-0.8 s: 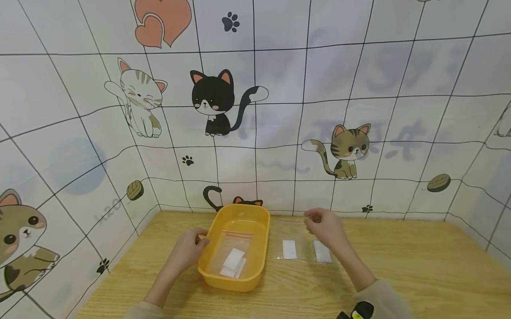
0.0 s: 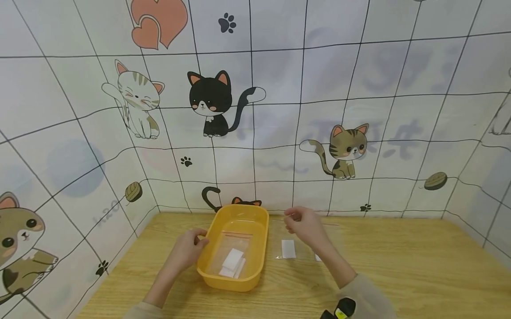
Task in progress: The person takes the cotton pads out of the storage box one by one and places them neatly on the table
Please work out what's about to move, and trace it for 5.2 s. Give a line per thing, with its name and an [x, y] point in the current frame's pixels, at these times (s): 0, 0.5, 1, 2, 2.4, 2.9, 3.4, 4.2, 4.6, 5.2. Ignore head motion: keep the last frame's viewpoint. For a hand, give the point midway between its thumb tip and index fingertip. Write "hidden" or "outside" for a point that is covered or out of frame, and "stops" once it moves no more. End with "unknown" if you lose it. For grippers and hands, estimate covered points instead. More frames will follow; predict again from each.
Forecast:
white cotton pad in clear zip bag: [234, 255] [234, 255] [234, 255] [234, 255] [234, 255] [232, 256] [230, 256] [227, 252] [222, 252] [220, 251]
right hand: [288, 218] [277, 219] [265, 220] [247, 234] [246, 247] [240, 252] [238, 248] [239, 243] [237, 240] [232, 239]

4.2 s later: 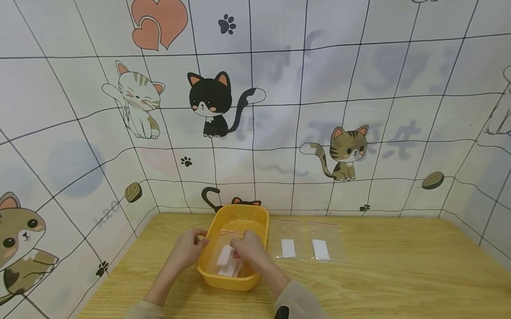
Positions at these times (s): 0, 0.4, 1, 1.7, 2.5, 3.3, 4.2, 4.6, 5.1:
white cotton pad in clear zip bag: [226, 253] [222, 252] [220, 251] [224, 243] [241, 232] [267, 225] [303, 219] [319, 221] [334, 223]
right hand: [238, 243] [236, 241] [231, 239] [233, 228] [251, 215] [276, 210] [315, 203] [329, 206] [346, 208]

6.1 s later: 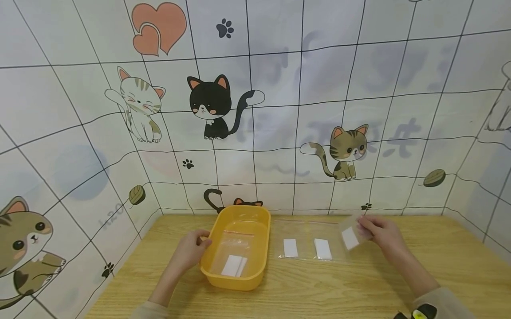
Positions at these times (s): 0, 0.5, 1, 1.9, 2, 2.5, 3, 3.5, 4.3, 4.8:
white cotton pad in clear zip bag: [351, 234] [356, 238] [357, 241] stops
right hand: [361, 220] [369, 225] [374, 229] [376, 235] [377, 235] [364, 227] [340, 215] [318, 212] [288, 211] [269, 215]

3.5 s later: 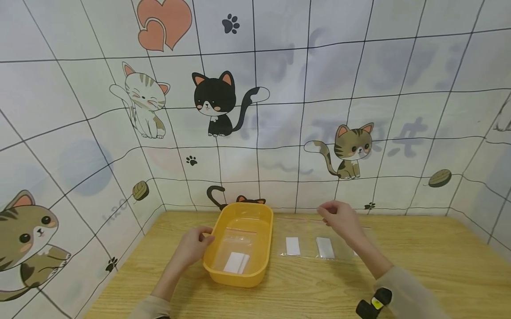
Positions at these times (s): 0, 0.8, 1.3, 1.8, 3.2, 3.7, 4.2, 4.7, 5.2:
white cotton pad in clear zip bag: [236, 258] [236, 258] [236, 258] [236, 258] [234, 258] [232, 257] [229, 254] [227, 252] [228, 244]
right hand: [321, 211] [291, 210] [272, 213] [255, 223] [244, 248] [242, 247] [243, 247] [238, 250] [236, 235]

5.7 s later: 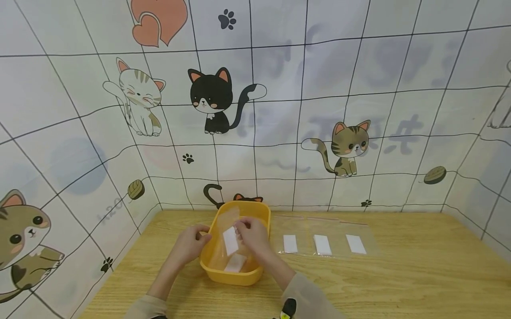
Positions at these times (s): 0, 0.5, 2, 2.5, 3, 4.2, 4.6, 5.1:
white cotton pad in clear zip bag: [232, 237] [241, 229] [290, 222] [317, 223] [341, 222] [386, 232] [387, 236] [389, 239]
right hand: [237, 224] [248, 216] [299, 208] [327, 208] [351, 208] [393, 219] [402, 222] [406, 226]

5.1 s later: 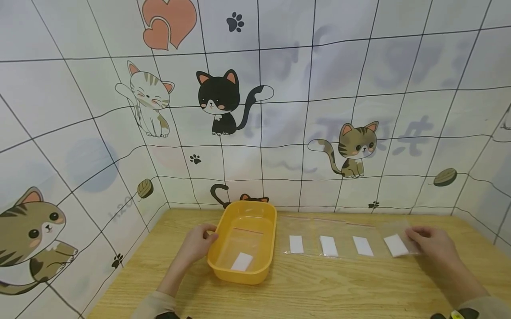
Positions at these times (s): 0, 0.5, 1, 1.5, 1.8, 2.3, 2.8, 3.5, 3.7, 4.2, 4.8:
right hand: [415, 229] [416, 234] [412, 231] [399, 224] [387, 219] [365, 214] [343, 210] [312, 208] [305, 208] [283, 214] [261, 222]

